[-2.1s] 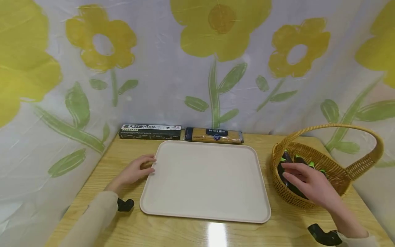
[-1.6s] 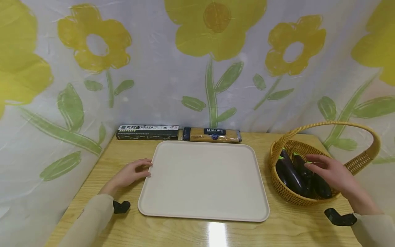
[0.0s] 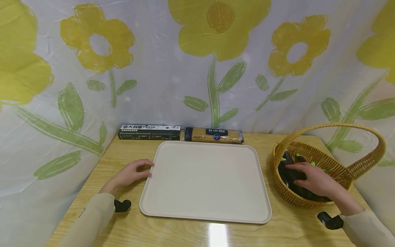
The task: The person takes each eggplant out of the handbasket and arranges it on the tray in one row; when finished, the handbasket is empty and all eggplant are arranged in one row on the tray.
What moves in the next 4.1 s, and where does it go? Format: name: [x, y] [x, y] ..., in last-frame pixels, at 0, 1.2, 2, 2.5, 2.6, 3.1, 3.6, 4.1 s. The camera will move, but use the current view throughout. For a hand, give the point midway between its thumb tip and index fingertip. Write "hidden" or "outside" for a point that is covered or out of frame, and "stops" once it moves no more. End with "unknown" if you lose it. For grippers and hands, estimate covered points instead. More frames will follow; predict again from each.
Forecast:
dark purple eggplant with green stem: [296, 178] [302, 170] [293, 194] [256, 188] [246, 185] [204, 170] [180, 168] [172, 170]
right hand: [282, 174] [293, 163] [282, 183] [247, 180] [237, 177] [197, 164] [174, 162] [165, 163]

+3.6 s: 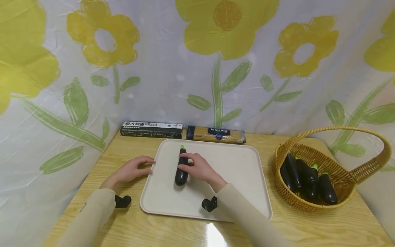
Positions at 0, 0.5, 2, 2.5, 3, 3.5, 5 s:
dark purple eggplant with green stem: [182, 167] [174, 169] [171, 170] stops
right hand: [176, 161] [166, 162] [166, 163] [166, 164] [166, 164] [171, 162] [305, 151]

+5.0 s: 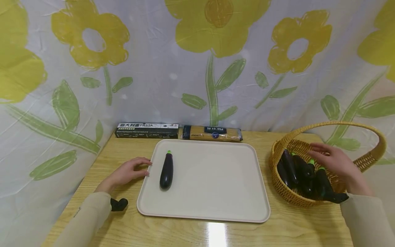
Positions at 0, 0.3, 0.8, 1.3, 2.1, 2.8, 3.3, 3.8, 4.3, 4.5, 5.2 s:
dark purple eggplant with green stem: [303, 167] [303, 167] [303, 167] [303, 166] [302, 164] [304, 174] [305, 192] [266, 183] [222, 173] [213, 172] [188, 171]
right hand: [302, 148] [301, 147] [294, 155] [293, 158] [290, 154] [296, 162] [296, 179] [258, 174] [215, 167] [204, 167] [180, 166]

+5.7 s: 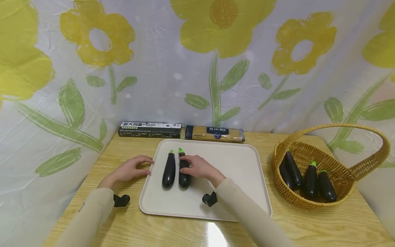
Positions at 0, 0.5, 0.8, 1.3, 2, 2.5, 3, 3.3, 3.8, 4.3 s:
right hand: [176, 163] [175, 165] [175, 165] [190, 171] [262, 169] [296, 157] [299, 149] [295, 150] [289, 153] [288, 155]

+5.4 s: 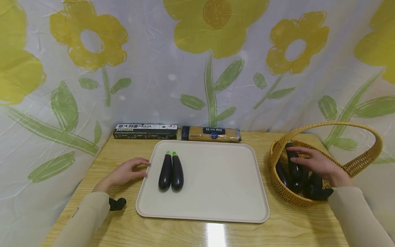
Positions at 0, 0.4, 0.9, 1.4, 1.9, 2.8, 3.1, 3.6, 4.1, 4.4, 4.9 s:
dark purple eggplant with green stem: [294, 163] [299, 166] [302, 175] [293, 192] [267, 187] [206, 183] [195, 175] [188, 171] stops
right hand: [283, 154] [287, 156] [289, 169] [280, 185] [256, 180] [197, 177] [186, 170] [181, 166] [182, 168] [188, 172] [230, 179]

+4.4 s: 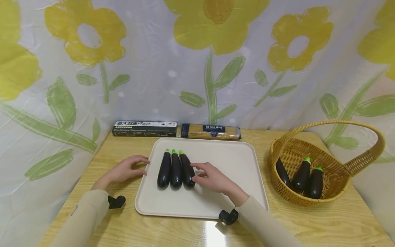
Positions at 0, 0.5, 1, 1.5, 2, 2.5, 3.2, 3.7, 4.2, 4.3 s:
dark purple eggplant with green stem: [315, 183] [315, 183] [315, 183] [315, 183] [315, 183] [317, 181] [309, 172] [308, 174] [309, 169] [308, 167]
right hand: [188, 170] [230, 178] [295, 157] [309, 151] [309, 155] [306, 163] [296, 157] [292, 165] [291, 159] [291, 158]

